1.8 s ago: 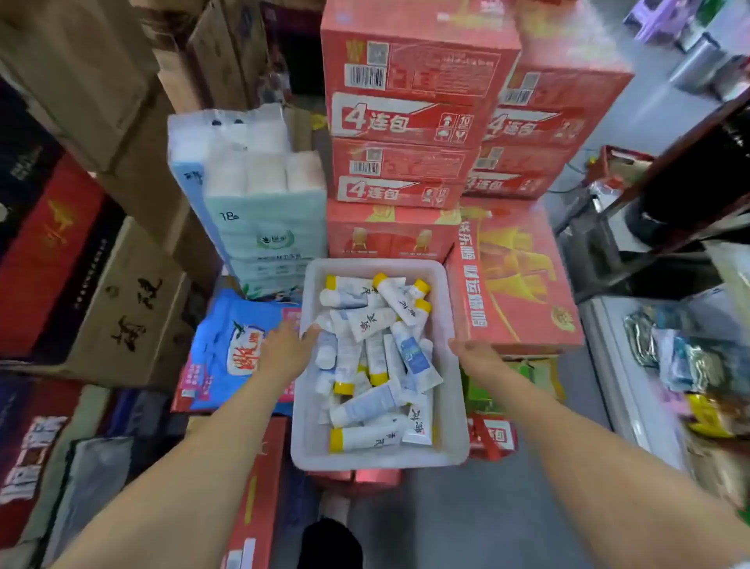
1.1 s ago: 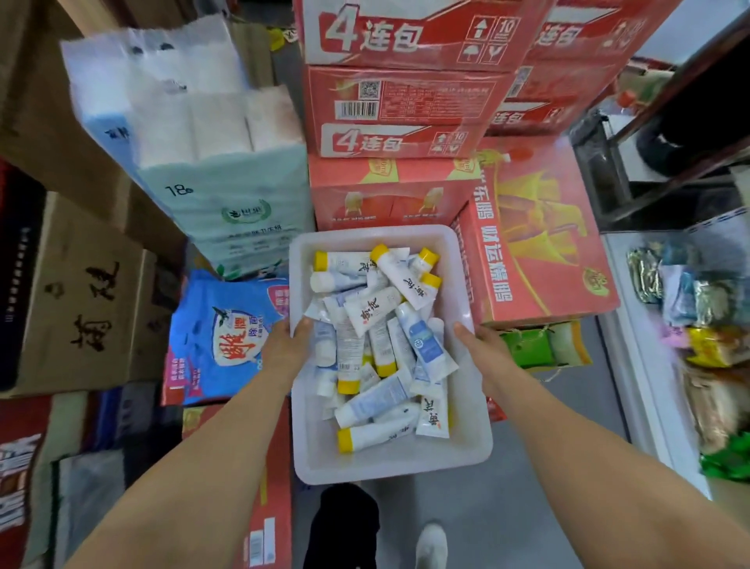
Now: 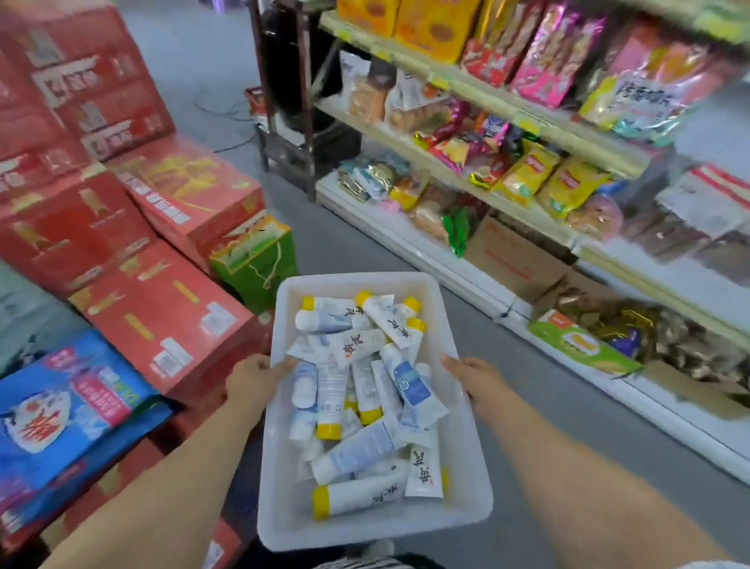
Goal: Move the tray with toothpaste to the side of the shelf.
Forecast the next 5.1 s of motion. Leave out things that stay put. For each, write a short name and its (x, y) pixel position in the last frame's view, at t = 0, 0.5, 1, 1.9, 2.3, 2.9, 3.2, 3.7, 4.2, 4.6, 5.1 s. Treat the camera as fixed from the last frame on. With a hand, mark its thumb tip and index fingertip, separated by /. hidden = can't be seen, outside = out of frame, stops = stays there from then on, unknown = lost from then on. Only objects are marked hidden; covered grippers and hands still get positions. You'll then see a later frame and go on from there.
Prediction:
white plastic tray: (369, 408) (574, 484) outside outside outside outside outside outside outside outside outside
left hand: (296, 357)/(269, 378) (570, 391)/(545, 398) outside outside outside outside outside outside outside outside outside
right hand: (436, 359)/(449, 375) (707, 510)/(698, 536) outside outside outside outside outside outside outside outside outside

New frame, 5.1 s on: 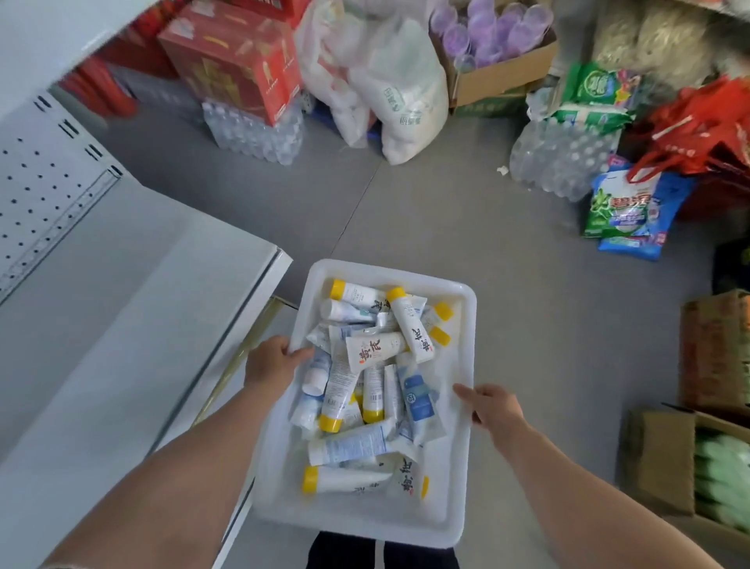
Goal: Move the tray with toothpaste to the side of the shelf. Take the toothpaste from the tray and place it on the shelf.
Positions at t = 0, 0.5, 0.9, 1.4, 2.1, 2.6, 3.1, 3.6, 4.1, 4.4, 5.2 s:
white plastic tray: (370, 399) (364, 380) (363, 375) stops
white toothpaste tube with yellow cap: (339, 393) (339, 393) (339, 393) (339, 393) (339, 350) (346, 357) (352, 393) outside hidden hidden hidden
white toothpaste tube with yellow cap: (375, 350) (375, 350) (375, 350) (375, 350) (384, 338) (430, 387) (441, 396) (312, 313) hidden hidden hidden
left hand: (311, 348)/(283, 360) (316, 331)/(295, 339) (316, 328)/(296, 334) (318, 322)/(301, 326) (337, 364)/(326, 364) (352, 369)/(339, 374) (367, 402)/(361, 404) outside unknown
right hand: (453, 391)/(470, 404) (436, 379)/(446, 389) (430, 376)/(443, 386) (419, 349)/(428, 342) (369, 325)/(381, 324) (424, 359)/(408, 369) (440, 409)/(421, 424) outside unknown

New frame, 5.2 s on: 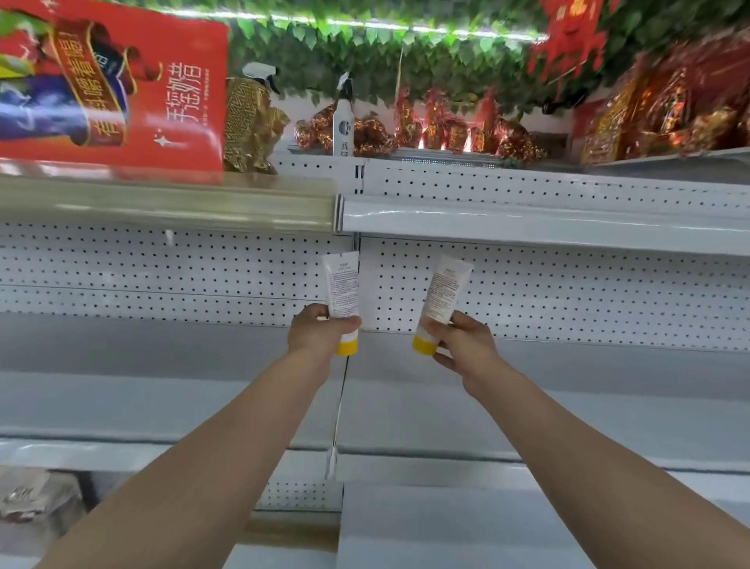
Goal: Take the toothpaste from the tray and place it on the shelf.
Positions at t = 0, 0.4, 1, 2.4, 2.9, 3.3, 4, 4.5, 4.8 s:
white toothpaste tube with yellow cap: (343, 302) (356, 300) (368, 304) stops
white toothpaste tube with yellow cap: (442, 304) (425, 309) (413, 303) (410, 308) stops
left hand: (360, 318)/(342, 315) (368, 316)/(354, 310) (377, 320)/(364, 313) (383, 327)/(348, 304) (457, 342)/(416, 323) outside/(646, 444) outside outside outside
right hand: (424, 322)/(427, 312) (411, 325)/(415, 320) (400, 318)/(407, 308) (417, 324)/(441, 306) (525, 347)/(556, 326) outside outside outside outside

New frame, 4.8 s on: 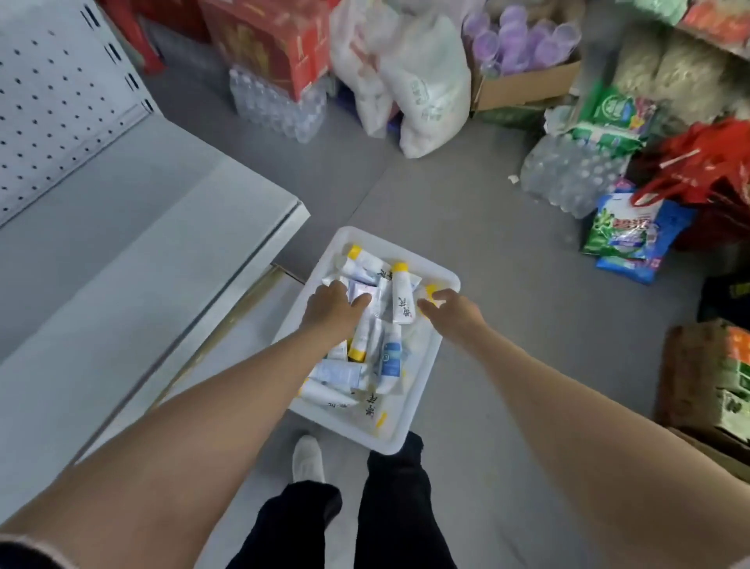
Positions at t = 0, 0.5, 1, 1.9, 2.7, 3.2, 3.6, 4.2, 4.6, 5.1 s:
white toothpaste tube with yellow cap: (362, 333) (362, 333) (362, 333) (375, 347) (55, 555) hidden hidden hidden hidden hidden
white toothpaste tube with yellow cap: (402, 293) (402, 293) (397, 295) (412, 316) (231, 445) hidden hidden hidden hidden hidden
left hand: (366, 293)/(341, 296) (361, 307)/(349, 322) (364, 312)/(360, 338) (389, 342)/(377, 352) outside/(100, 533) unknown
right hand: (421, 298)/(433, 296) (397, 296)/(411, 294) (394, 293)/(407, 264) (407, 307)/(418, 294) (239, 449)/(229, 445) unknown

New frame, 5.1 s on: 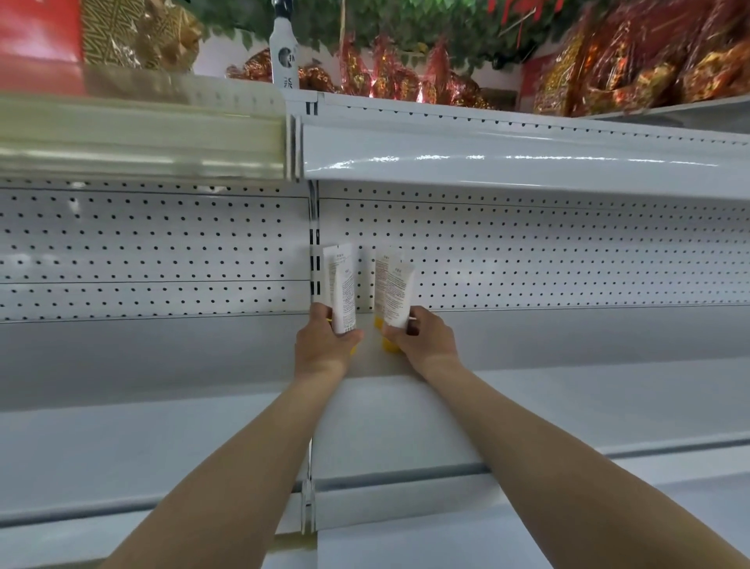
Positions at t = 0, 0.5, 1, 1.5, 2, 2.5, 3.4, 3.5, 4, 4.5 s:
left hand: (360, 331)/(337, 320) (357, 330)/(337, 318) (441, 350)/(392, 296) outside outside outside outside outside outside outside
right hand: (385, 326)/(396, 315) (387, 326)/(397, 316) (511, 361)/(532, 313) outside outside outside outside outside outside outside

